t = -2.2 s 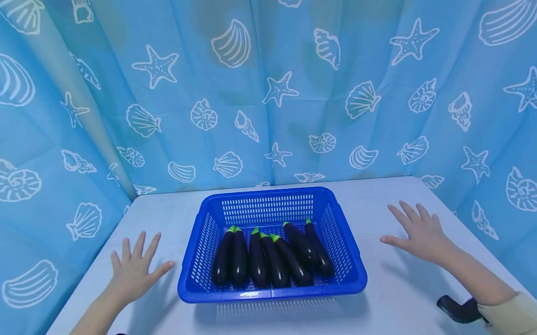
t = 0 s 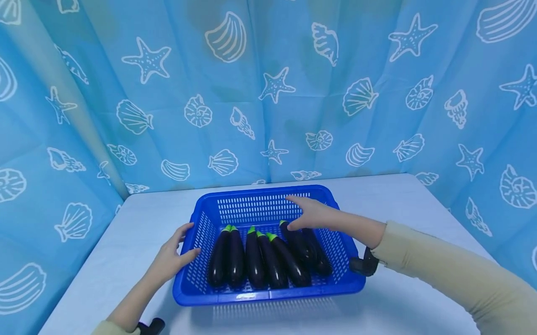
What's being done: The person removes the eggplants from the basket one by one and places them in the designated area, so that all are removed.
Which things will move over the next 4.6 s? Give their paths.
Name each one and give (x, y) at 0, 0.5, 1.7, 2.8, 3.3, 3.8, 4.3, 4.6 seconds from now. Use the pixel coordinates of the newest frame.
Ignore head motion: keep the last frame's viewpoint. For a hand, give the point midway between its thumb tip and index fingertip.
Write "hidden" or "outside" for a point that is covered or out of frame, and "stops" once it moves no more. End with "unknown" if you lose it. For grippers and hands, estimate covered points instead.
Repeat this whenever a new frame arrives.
dark purple eggplant: (297, 243) (297, 243) (301, 237) (324, 193) (336, 184) (350, 183) (354, 196) (355, 203)
right hand: (290, 209) (288, 221) (289, 221) (314, 178) (329, 167) (345, 167) (351, 181) (352, 189)

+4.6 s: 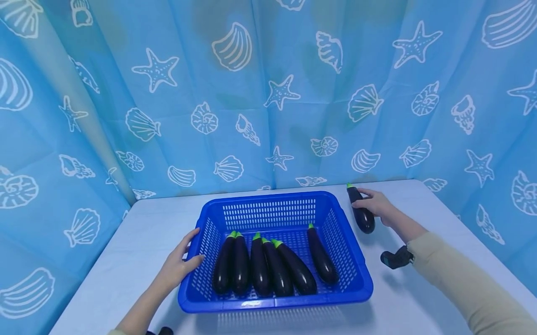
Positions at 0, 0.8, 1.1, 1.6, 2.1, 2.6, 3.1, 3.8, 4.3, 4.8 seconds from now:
dark purple eggplant: (361, 209) (362, 222) (362, 223) (356, 221) stops
right hand: (357, 195) (357, 209) (358, 209) (361, 200) (355, 188) (336, 184) (315, 189) (288, 207) (281, 230) (283, 247)

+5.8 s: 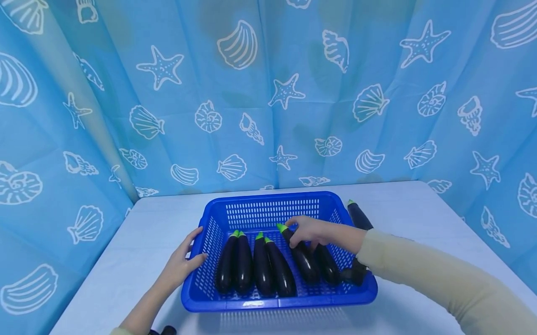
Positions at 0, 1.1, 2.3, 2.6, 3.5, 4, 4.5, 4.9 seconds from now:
dark purple eggplant: (300, 254) (326, 208) (372, 200) (375, 205) (380, 224) stops
right hand: (291, 233) (316, 186) (363, 181) (367, 187) (374, 207) (375, 211) (375, 202) (366, 189)

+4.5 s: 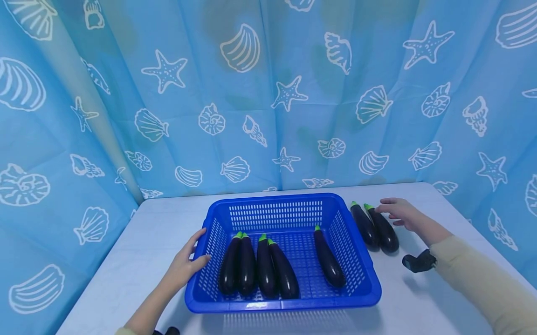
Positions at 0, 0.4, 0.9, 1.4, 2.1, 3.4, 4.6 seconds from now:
right hand: (379, 204) (370, 191) (353, 183) (336, 184) (314, 193) (309, 227) (306, 237)

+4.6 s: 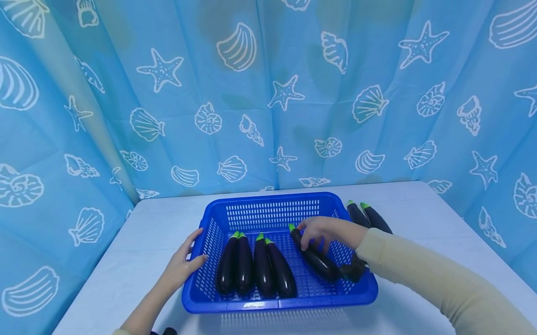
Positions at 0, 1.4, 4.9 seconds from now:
dark purple eggplant: (315, 256) (342, 212) (402, 224)
right hand: (303, 236) (333, 191) unknown

